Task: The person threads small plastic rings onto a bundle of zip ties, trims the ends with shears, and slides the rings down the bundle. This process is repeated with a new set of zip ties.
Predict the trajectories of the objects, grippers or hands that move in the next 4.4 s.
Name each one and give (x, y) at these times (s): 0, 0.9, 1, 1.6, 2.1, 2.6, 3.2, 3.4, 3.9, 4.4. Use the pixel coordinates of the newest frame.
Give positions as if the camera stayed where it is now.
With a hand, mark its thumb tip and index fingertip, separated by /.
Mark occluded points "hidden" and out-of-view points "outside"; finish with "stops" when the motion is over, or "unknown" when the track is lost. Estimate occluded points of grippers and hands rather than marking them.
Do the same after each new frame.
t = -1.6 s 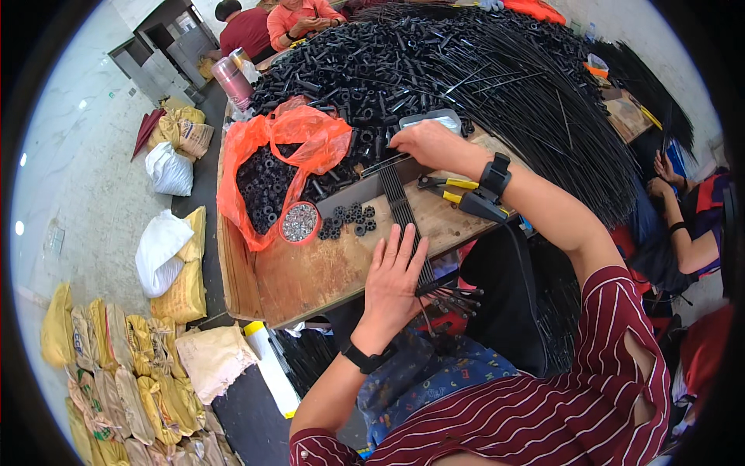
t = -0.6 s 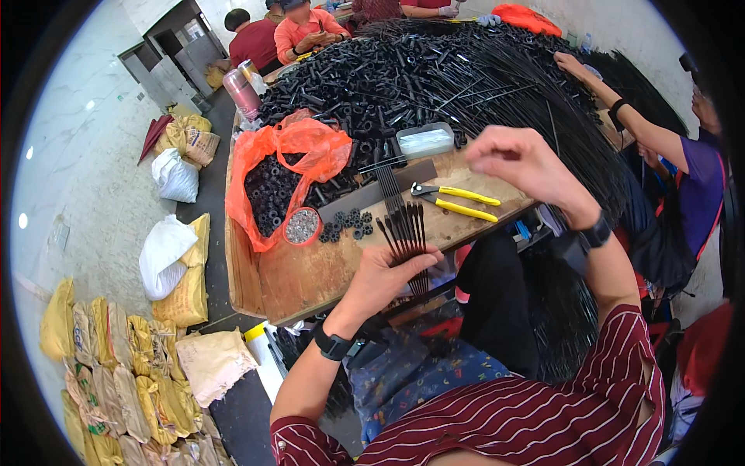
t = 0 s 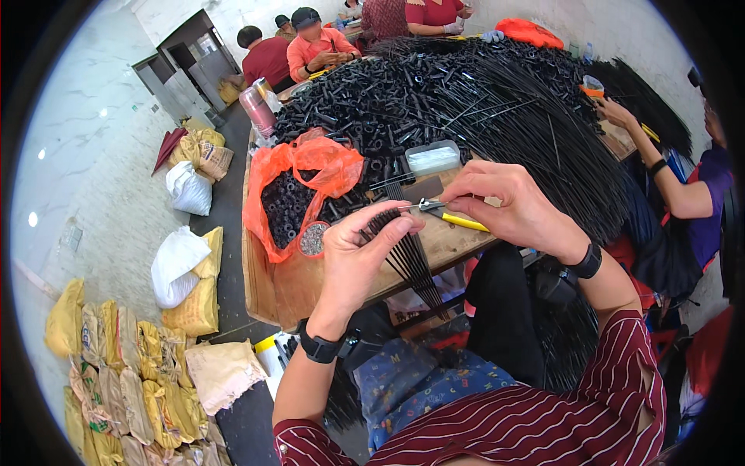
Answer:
bundle of thin black rods: (407, 256) (414, 249) (415, 251) (420, 253) (419, 255) (418, 255) (268, 234) (304, 226) (360, 265) (336, 361)
thin metal wire: (426, 205) (433, 191) (434, 190) (432, 193) (419, 197) (400, 202) hidden hidden hidden hidden
left hand: (405, 222)/(408, 204) (415, 211)/(426, 195) (417, 209)/(426, 197) (430, 210)/(439, 205) (425, 211)/(438, 210) (436, 265)/(442, 258) (292, 225)/(329, 230) (204, 172)/(226, 168) (296, 198)/(253, 186) (422, 361)/(400, 359)
right hand: (458, 208)/(450, 199) (474, 191)/(460, 181) (472, 192)/(460, 182) (466, 191)/(452, 183) (463, 191)/(459, 182) (444, 186)/(429, 173) (399, 202)/(388, 199) (396, 251)/(397, 253) (432, 334)/(435, 333) (443, 366)/(451, 359)

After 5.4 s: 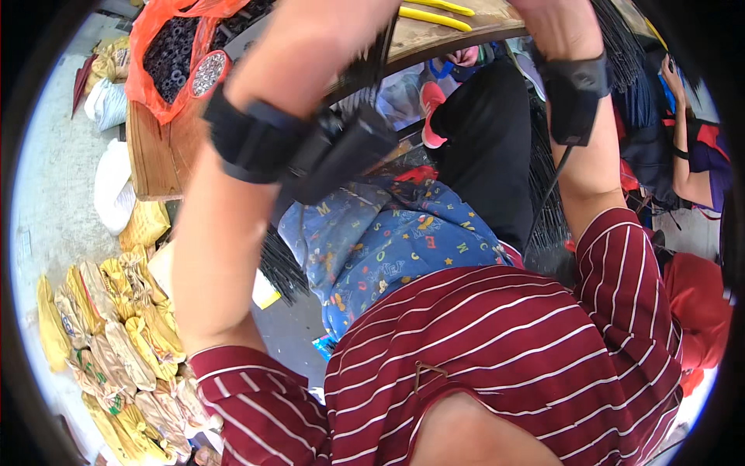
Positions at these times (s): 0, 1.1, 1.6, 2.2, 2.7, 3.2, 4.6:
bundle of thin black rods: (370, 64) (274, 59) (296, 91) (304, 74) (344, 59) (353, 53) (346, 42)
left hand: outside (272, 39)/(303, 52) (240, 39)/(277, 47) (305, 67)/(332, 82) (349, 66)/(373, 77) unknown

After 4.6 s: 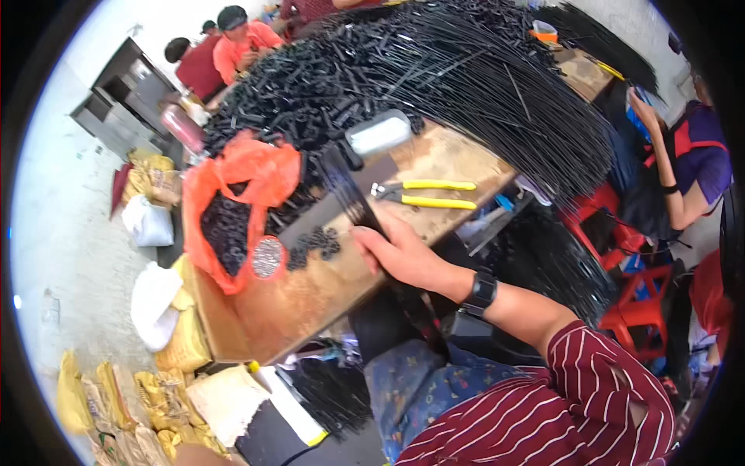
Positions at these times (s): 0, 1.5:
bundle of thin black rods: (382, 242) (373, 256)
left hand: (129, 425)/(101, 364) (355, 194)/(359, 186)
right hand: (358, 237)/(364, 249) (372, 230)/(354, 243)

